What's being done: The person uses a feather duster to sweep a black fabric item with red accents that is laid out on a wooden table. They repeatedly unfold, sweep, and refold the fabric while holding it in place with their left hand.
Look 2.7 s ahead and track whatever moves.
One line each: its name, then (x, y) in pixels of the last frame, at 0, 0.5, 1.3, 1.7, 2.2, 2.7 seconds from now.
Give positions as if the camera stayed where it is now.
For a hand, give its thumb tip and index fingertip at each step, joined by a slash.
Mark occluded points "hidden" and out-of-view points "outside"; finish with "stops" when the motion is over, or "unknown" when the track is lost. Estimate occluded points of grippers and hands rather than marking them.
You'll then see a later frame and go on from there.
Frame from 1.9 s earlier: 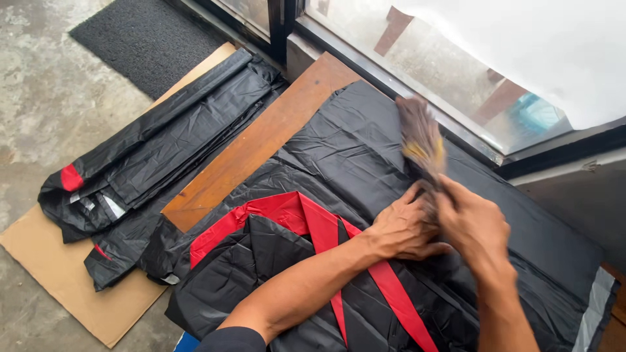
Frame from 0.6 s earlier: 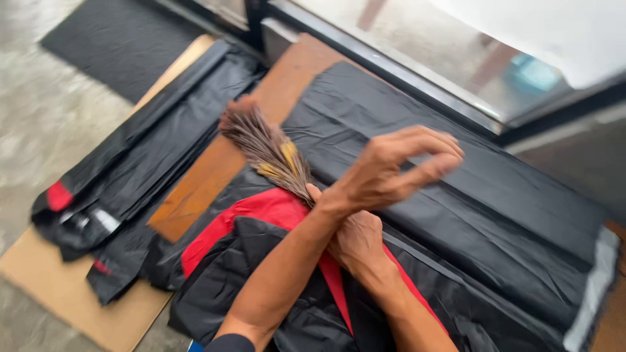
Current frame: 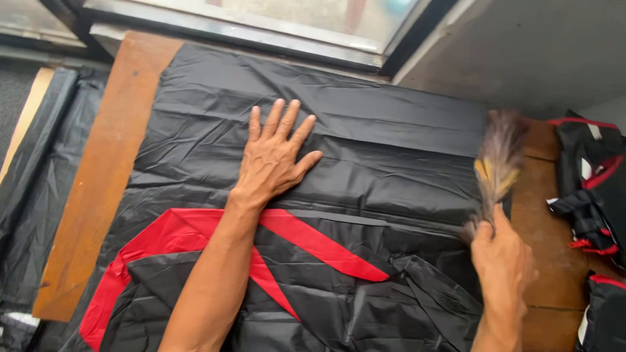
brown and yellow feather duster: (497, 171) (489, 186) (528, 185) (454, 174) (360, 244) (380, 246)
black raincoat fabric with red accents: (303, 205) (321, 207) (325, 210) (329, 210) (325, 207) (324, 209)
left hand: (320, 154)/(313, 117) (324, 153)/(317, 117) (325, 155)/(319, 118) (326, 152)/(321, 115) (332, 139)/(327, 104) (331, 138)/(326, 104)
right hand: (489, 226)/(496, 207) (493, 244)/(491, 226) (525, 232)/(525, 213) (466, 235)/(463, 211) (411, 295)/(400, 271) (410, 319)/(407, 291)

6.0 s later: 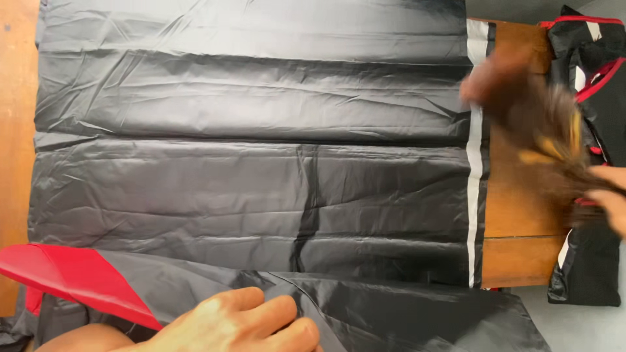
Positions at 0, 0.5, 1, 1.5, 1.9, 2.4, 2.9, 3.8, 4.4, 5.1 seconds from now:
brown and yellow feather duster: hidden (491, 123) (407, 213) (389, 199) (371, 186) (495, 138) (493, 107) (356, 345) (452, 264) (126, 242)
black raincoat fabric with red accents: (264, 171) (267, 174) (264, 185) (279, 185) (280, 175) (274, 174) (297, 171) (313, 194) (348, 216) (224, 222)
left hand: (311, 336)/(284, 351) (318, 331)/outside (320, 345)/outside (289, 170)/(284, 149) (281, 158)/(275, 147) (273, 152)/(263, 131) (305, 140)/(293, 119) (307, 282)/(315, 262) (330, 293)/(338, 274) (320, 293)/(314, 282)

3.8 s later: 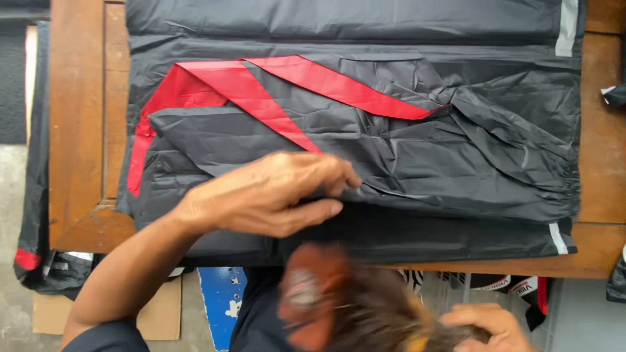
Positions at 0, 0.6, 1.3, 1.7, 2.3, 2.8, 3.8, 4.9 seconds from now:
brown and yellow feather duster: (381, 313) (496, 243) (176, 180) (256, 239) (271, 238) (596, 230) (196, 183) (466, 137)
black raincoat fabric with red accents: (352, 122) (386, 139) (266, 138) (288, 139) (377, 133) (376, 135) (346, 142) (325, 109)
left hand: (339, 209)/(349, 194) (361, 215)/(371, 203) (352, 214)/(347, 200) (329, 225)/(326, 209) (348, 215)/(335, 203) (344, 201)/(326, 190) (335, 220)/(333, 206) (325, 115)/(307, 59)
right hand: (455, 340)/(438, 315) (484, 275)/(499, 249) (238, 257)/(227, 243) (322, 283)/(295, 258) (306, 275)/(295, 239) (535, 287)/(560, 262) (319, 266)/(297, 234) (484, 210)/(494, 180)

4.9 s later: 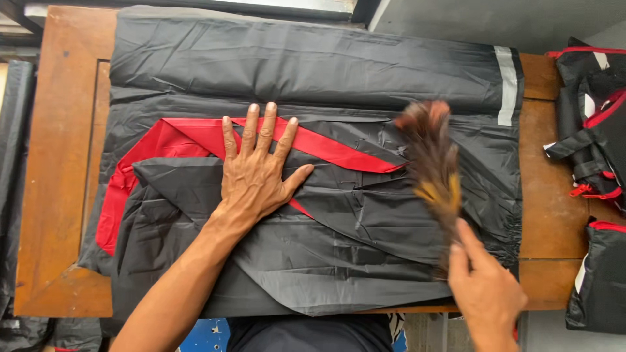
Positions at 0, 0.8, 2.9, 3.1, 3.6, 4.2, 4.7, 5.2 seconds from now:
brown and yellow feather duster: (436, 181) (415, 221) (595, 219) (563, 294) (373, 223) (327, 234) (337, 200) (347, 188)
black raincoat fabric with red accents: (313, 161) (319, 164) (305, 156) (308, 168) (299, 161) (311, 172) (305, 165) (306, 170)
left hand: (312, 166)/(295, 117) (304, 168)/(291, 120) outside/(21, 45) (84, 201)/(92, 212) (305, 271)/(309, 223) (296, 247)/(291, 253) (320, 258)/(289, 227) (221, 176)/(176, 106)
right hand: (457, 248)/(463, 220) (447, 290)/(455, 276) (604, 180)/(613, 189) (551, 251)/(580, 277) (412, 267)/(407, 230) (345, 284)/(373, 264) (376, 234)/(381, 236) (374, 239)/(390, 241)

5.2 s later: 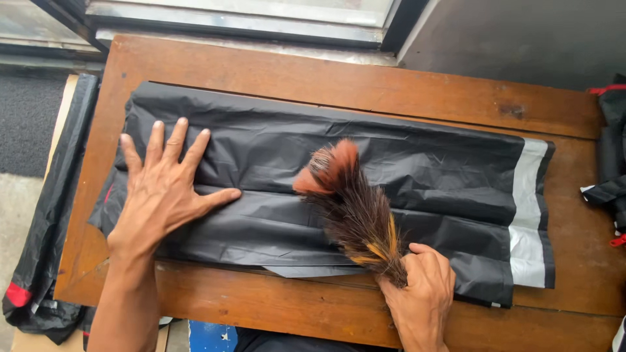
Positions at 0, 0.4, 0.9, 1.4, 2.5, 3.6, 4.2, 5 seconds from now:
brown and yellow feather duster: (360, 215) (354, 244) (331, 252) (435, 210) (506, 180) (459, 167) (502, 161) (386, 193)
black raincoat fabric with red accents: (318, 196) (318, 183) (294, 187) (294, 197) (288, 191) (322, 186) (319, 184) (328, 185)
left hand: (237, 195)/(204, 129) (346, 257)/(361, 175) (333, 231)/(355, 192) (388, 183)/(387, 128) (391, 194)/(385, 128) (378, 206)/(370, 133) (376, 204)/(368, 132) (361, 201)/(358, 149)
right hand: (382, 270)/(399, 275) (387, 278)/(398, 283) (375, 272)/(384, 273) (411, 273)/(426, 271) (498, 216)/(503, 191) (437, 227)/(456, 195) (492, 198)/(497, 175) (395, 249)/(397, 223)

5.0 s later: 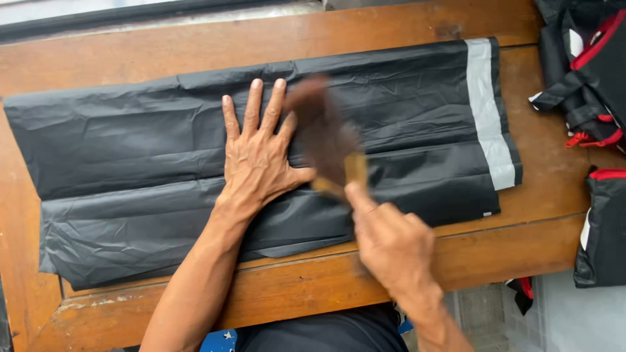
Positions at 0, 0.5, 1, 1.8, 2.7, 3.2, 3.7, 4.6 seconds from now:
brown and yellow feather duster: (335, 156) (456, 170) (461, 185) (242, 125) (259, 106) (287, 80) (139, 91) (112, 117)
black raincoat fabric with red accents: (274, 164) (281, 171) (285, 176) (252, 175) (253, 159) (268, 153) (242, 155) (258, 155)
left hand: (313, 171)/(295, 117) (325, 194)/(289, 110) (314, 209)/(274, 133) (206, 135)/(199, 114) (62, 114)/(30, 88) (110, 110)/(83, 81) (81, 103)/(48, 76) (66, 111)/(43, 79)
right hand: (357, 211)/(352, 185) (459, 227)/(462, 199) (440, 273)/(505, 233) (276, 206)/(268, 165) (296, 186)/(291, 146) (295, 167)/(305, 129) (197, 172)/(186, 126) (159, 192)/(153, 155)

